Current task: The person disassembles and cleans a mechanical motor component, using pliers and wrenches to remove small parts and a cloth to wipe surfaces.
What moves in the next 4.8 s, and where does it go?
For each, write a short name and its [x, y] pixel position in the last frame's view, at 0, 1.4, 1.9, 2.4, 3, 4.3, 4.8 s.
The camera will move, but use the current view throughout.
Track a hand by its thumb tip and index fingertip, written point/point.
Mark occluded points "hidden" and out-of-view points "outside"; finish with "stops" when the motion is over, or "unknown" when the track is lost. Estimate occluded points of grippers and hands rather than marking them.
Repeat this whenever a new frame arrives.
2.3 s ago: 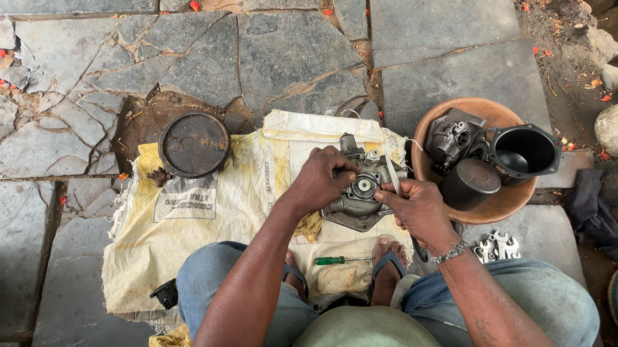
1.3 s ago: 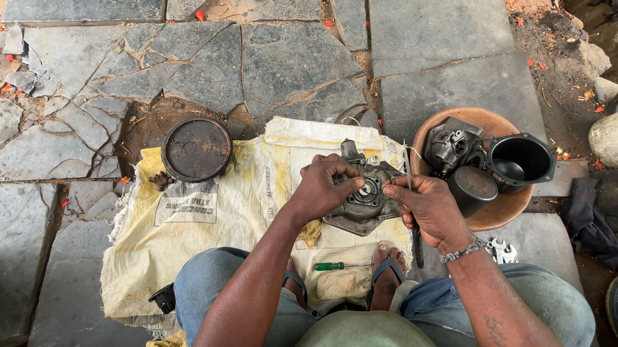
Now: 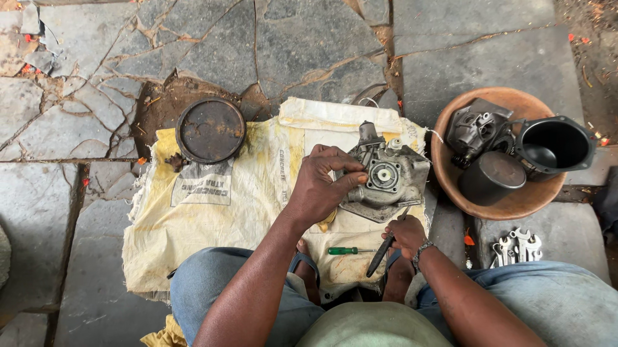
grey metal motor housing: [384, 180] [371, 176] [371, 176] [371, 176] [385, 182] [370, 186] [380, 187]
black-handled knife: [384, 246] [367, 248] stops
red-handled pliers: hidden hidden hidden [542, 339] [537, 324] [616, 248] [402, 189]
left hand: [366, 181]/[363, 171] [202, 275]/[198, 280] [210, 293]/[203, 299] [280, 180]/[271, 156] [354, 209]/[345, 163] [361, 163]/[359, 143] [386, 203]/[382, 165]
right hand: [392, 222]/[391, 223] [389, 243]/[394, 230] [535, 200]/[536, 186] [603, 264]/[600, 263] [507, 310]/[508, 308] [613, 261]/[607, 244] [452, 197]/[455, 153]

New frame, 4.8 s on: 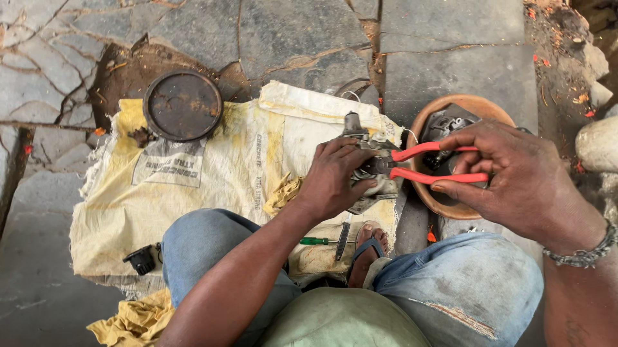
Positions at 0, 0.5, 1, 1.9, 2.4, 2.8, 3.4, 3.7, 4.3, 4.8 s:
grey metal motor housing: [370, 173] [355, 162] [353, 157] [358, 160] [368, 171] [365, 166] [363, 160] [363, 160] [371, 166] [374, 162]
red-handled pliers: [420, 164] [386, 143] [381, 141] [365, 139] [483, 115] [457, 123] [446, 130] [446, 130] [487, 140] [416, 223]
small valve piston with round metal cap: hidden hidden hidden [366, 163] [417, 125] [378, 157] [376, 161] [375, 161] [366, 160] [362, 161]
left hand: [374, 189]/[373, 151] [374, 181]/[368, 156] [375, 178]/[368, 154] [379, 187]/[367, 148] [377, 195]/[357, 136] [377, 191]/[360, 133] [386, 185]/[371, 134] [384, 183]/[374, 137] [379, 174]/[372, 131] [375, 177]/[364, 136]
right hand: [443, 184]/[449, 143] [426, 128]/[440, 106] [427, 142]/[432, 131] [407, 134]/[394, 123] [556, 103]/[529, 98] [530, 84]/[513, 92] [521, 90]/[505, 93] [518, 92]/[500, 93] [563, 101]/[521, 105] [390, 202]/[400, 199]

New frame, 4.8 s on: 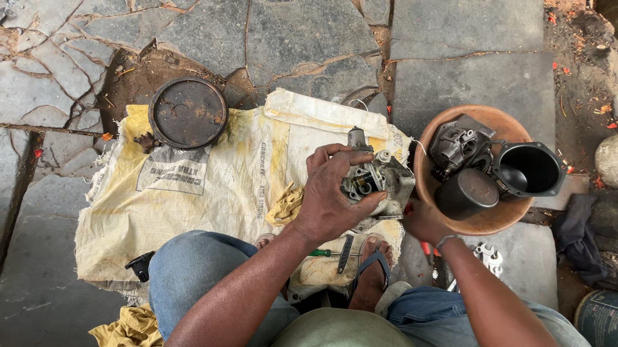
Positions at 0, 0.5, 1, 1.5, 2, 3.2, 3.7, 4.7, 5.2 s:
grey metal motor housing: [379, 185] [379, 181] [379, 190] [377, 191] [376, 190] [376, 193] [366, 196] [383, 178] [381, 176]
red-handled pliers: [423, 241] [387, 232] [400, 229] stops
small valve piston with round metal cap: [368, 177] [369, 178] [360, 158] [359, 161] [359, 162] [371, 183] [205, 165] [176, 277] [175, 253]
left hand: [379, 200]/[369, 157] [382, 199]/[370, 159] [367, 170]/[352, 151] [344, 159]/[337, 161] [345, 162]/[337, 153] [359, 179]/[353, 168] [189, 177]/[185, 164] [172, 274]/[172, 276] [172, 275]/[170, 277]
right hand: [396, 217]/[407, 213] [386, 231]/[400, 226] [432, 186]/[437, 164] [409, 195]/[412, 166] [405, 192]/[410, 159] [387, 191]/[399, 158] [390, 192]/[412, 154] [417, 172]/[413, 173] [419, 166]/[412, 170]

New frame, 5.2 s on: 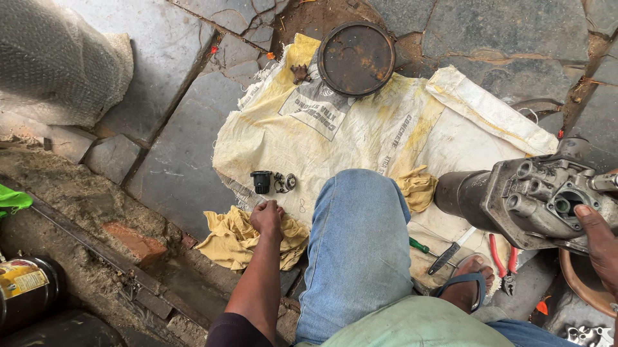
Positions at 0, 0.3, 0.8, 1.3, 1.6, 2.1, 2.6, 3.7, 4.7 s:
grey metal motor housing: [531, 200] [524, 201] [526, 199] [575, 207] [575, 209] [557, 209] [540, 200] [546, 205] [548, 205]
left hand: [274, 200]/[271, 201] [272, 196]/[268, 196] [423, 111]/[422, 91] [578, 199]/[602, 165] [590, 187]/[609, 165] [588, 186]/[592, 160] [564, 174]/[574, 152] [559, 179]/[583, 155] [569, 183]/[587, 163]
right hand: [581, 210]/[562, 212] [570, 212]/[591, 200] [569, 202]/[605, 180] [594, 185]/outside [615, 195]/outside outside outside outside outside

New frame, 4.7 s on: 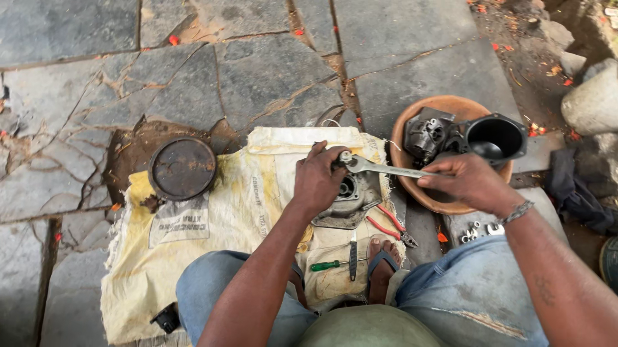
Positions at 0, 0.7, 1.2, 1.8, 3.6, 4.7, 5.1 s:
grey metal motor housing: [348, 193] [334, 189] [333, 197] [325, 198] [325, 196] [331, 193] [330, 200]
slim steel wrench: [386, 169] [585, 195] [497, 302] [489, 292] hidden hidden hidden
large double open-ended wrench: [513, 251] [513, 251] [513, 251] [513, 251] [522, 186] [369, 170] [368, 170]
left hand: [345, 171]/[345, 151] [330, 168]/[328, 149] [323, 174]/[326, 159] [313, 176]/[314, 158] [326, 173]/[325, 149] stops
right hand: [423, 184]/[422, 179] [570, 218]/[571, 213] [495, 316]/[500, 316] [488, 308]/[490, 308] [545, 234]/[553, 219] [392, 192]/[391, 173] [392, 184]/[392, 166]

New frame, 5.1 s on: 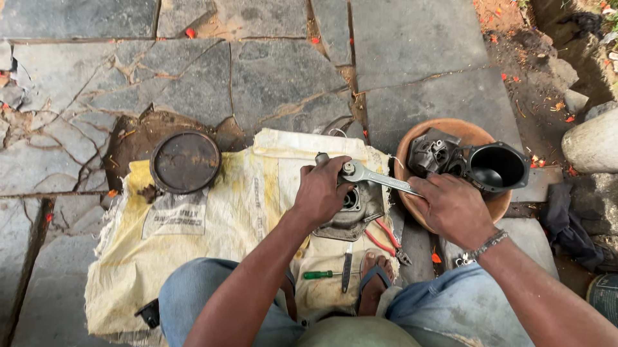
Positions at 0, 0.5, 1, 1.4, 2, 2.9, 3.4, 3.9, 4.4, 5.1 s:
grey metal motor housing: [350, 204] [350, 201] [354, 204] [349, 200] [354, 196] [354, 196] [349, 191] [343, 197] stops
large double open-ended wrench: [386, 180] [388, 172] [402, 166] [402, 162] [404, 170] [425, 158] [322, 220] [293, 205] stops
left hand: [351, 183]/[348, 156] [350, 185]/[344, 154] [353, 191]/[352, 160] [349, 178]/[351, 158] [344, 177]/[345, 158] [351, 180]/[340, 162] [331, 204]/[339, 209] [315, 195]/[307, 188] [318, 201]/[311, 194] [319, 201]/[312, 194]
right hand: [413, 196]/[414, 179] [414, 191]/[410, 172] [445, 175]/[433, 161] [404, 196]/[405, 193] [391, 187]/[390, 188] [415, 187]/[415, 188] [357, 232]/[353, 222] [350, 178]/[359, 160] [351, 180]/[351, 162] [353, 179]/[354, 163]

